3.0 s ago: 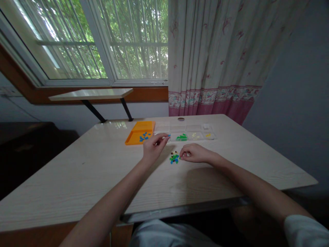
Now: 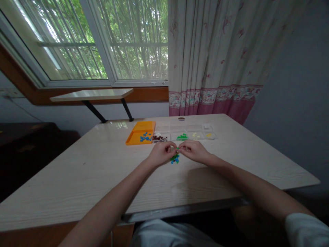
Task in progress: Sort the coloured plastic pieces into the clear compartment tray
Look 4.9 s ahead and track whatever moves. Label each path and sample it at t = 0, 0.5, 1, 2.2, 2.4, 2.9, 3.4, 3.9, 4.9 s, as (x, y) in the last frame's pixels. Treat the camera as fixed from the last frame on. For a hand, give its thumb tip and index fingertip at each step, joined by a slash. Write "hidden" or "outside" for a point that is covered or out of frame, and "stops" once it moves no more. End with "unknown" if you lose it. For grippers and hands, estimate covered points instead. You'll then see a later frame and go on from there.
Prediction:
green plastic piece: (177, 149) (189, 135) (190, 134) hidden hidden hidden hidden hidden hidden
blue plastic piece: hidden hidden (170, 159) (176, 150) (176, 150) (178, 148) (177, 145) (170, 137) (142, 136)
left hand: (176, 150)/(176, 149) (172, 163)/(166, 161) (169, 161)/(164, 162) (178, 151)/(174, 154) (178, 151)/(175, 153) (180, 152)/(177, 150) (180, 149)/(177, 148) (170, 139)/(169, 138) (142, 135)/(140, 134)
right hand: (180, 150)/(179, 149) (191, 137)/(190, 136) (191, 137)/(190, 136) (179, 152)/(178, 151) (180, 151)/(178, 151) (180, 149)/(180, 148) (180, 149)/(180, 147) (182, 160)/(180, 159) (183, 160)/(181, 160)

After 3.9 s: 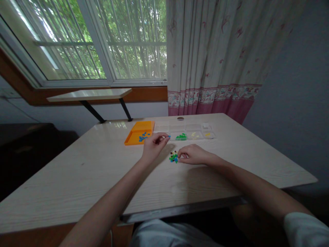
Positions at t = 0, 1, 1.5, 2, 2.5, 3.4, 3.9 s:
blue plastic piece: (169, 137) (141, 136) hidden hidden hidden hidden hidden
green plastic piece: hidden (178, 157) (178, 152) (178, 147) (178, 146) (186, 137) (186, 137)
left hand: (169, 139)/(168, 138) (141, 135)/(139, 134) (163, 141)/(164, 142) (179, 149)/(179, 151) (179, 148)/(177, 150) (169, 153)/(173, 152) (170, 154)/(174, 153)
right hand: (181, 160)/(179, 159) (182, 160)/(180, 159) (181, 153)/(179, 153) (180, 149)/(179, 149) (180, 149)/(179, 146) (187, 140)/(186, 138) (187, 141)/(186, 138)

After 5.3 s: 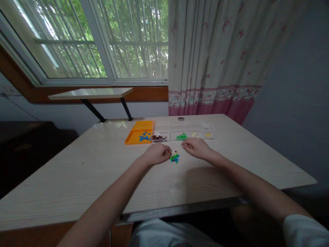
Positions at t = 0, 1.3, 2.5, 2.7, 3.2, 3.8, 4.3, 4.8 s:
dark brown plastic piece: (171, 154) (176, 148) (172, 138) (172, 138) (168, 137) (159, 136) hidden hidden
left hand: (169, 154)/(170, 155) (175, 150)/(175, 149) (170, 140)/(170, 139) (170, 141)/(170, 139) (168, 140)/(167, 138) (158, 137)/(156, 137) (177, 151)/(177, 149) (176, 149)/(176, 147)
right hand: (184, 146)/(183, 146) (179, 150)/(178, 148) (179, 153)/(175, 152) (179, 153)/(176, 153) (179, 153)/(176, 154) (181, 151)/(179, 151) (180, 148)/(179, 148) (179, 147)/(179, 147)

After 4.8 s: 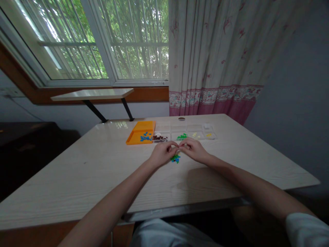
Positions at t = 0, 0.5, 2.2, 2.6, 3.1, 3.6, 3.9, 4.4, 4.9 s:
dark brown plastic piece: (178, 146) (176, 143) (160, 137) hidden hidden hidden hidden hidden hidden
yellow plastic piece: hidden hidden hidden hidden (178, 149) (178, 148) (178, 148) (178, 148) (187, 138)
left hand: (177, 149)/(177, 148) (175, 145)/(175, 143) (160, 136)/(159, 136) (166, 140)/(166, 140) (177, 150)/(177, 149) (176, 150)/(176, 149) (177, 150)/(177, 150) (179, 150)/(178, 150) (172, 152)/(175, 152)
right hand: (180, 148)/(180, 147) (182, 147)/(180, 147) (182, 154)/(180, 154) (181, 152)/(180, 152) (179, 148)/(178, 151) (179, 149)/(178, 150) (179, 150)/(179, 150) (181, 150)/(180, 149) (190, 140)/(188, 139)

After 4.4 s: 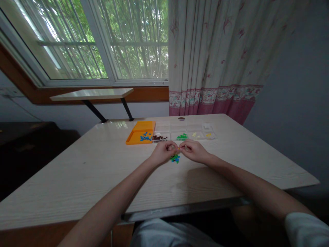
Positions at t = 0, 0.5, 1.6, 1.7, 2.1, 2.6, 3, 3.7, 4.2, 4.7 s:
yellow plastic piece: (178, 148) (187, 138) (203, 128) (208, 129) hidden hidden hidden hidden hidden hidden
left hand: (179, 150)/(177, 150) (172, 152)/(174, 152) (170, 154)/(174, 155) (171, 154)/(174, 155) (170, 153)/(173, 154) (171, 154)/(172, 155) (170, 154)/(174, 155) (179, 148)/(177, 151) (179, 148)/(178, 150) (177, 147)/(177, 149)
right hand: (181, 150)/(180, 149) (189, 140)/(188, 139) (205, 129)/(203, 128) (209, 129)/(208, 129) (213, 132)/(212, 133) (195, 140)/(192, 141) (184, 152)/(181, 152) (180, 150)/(179, 148) (181, 149)/(180, 149) (183, 146)/(182, 146)

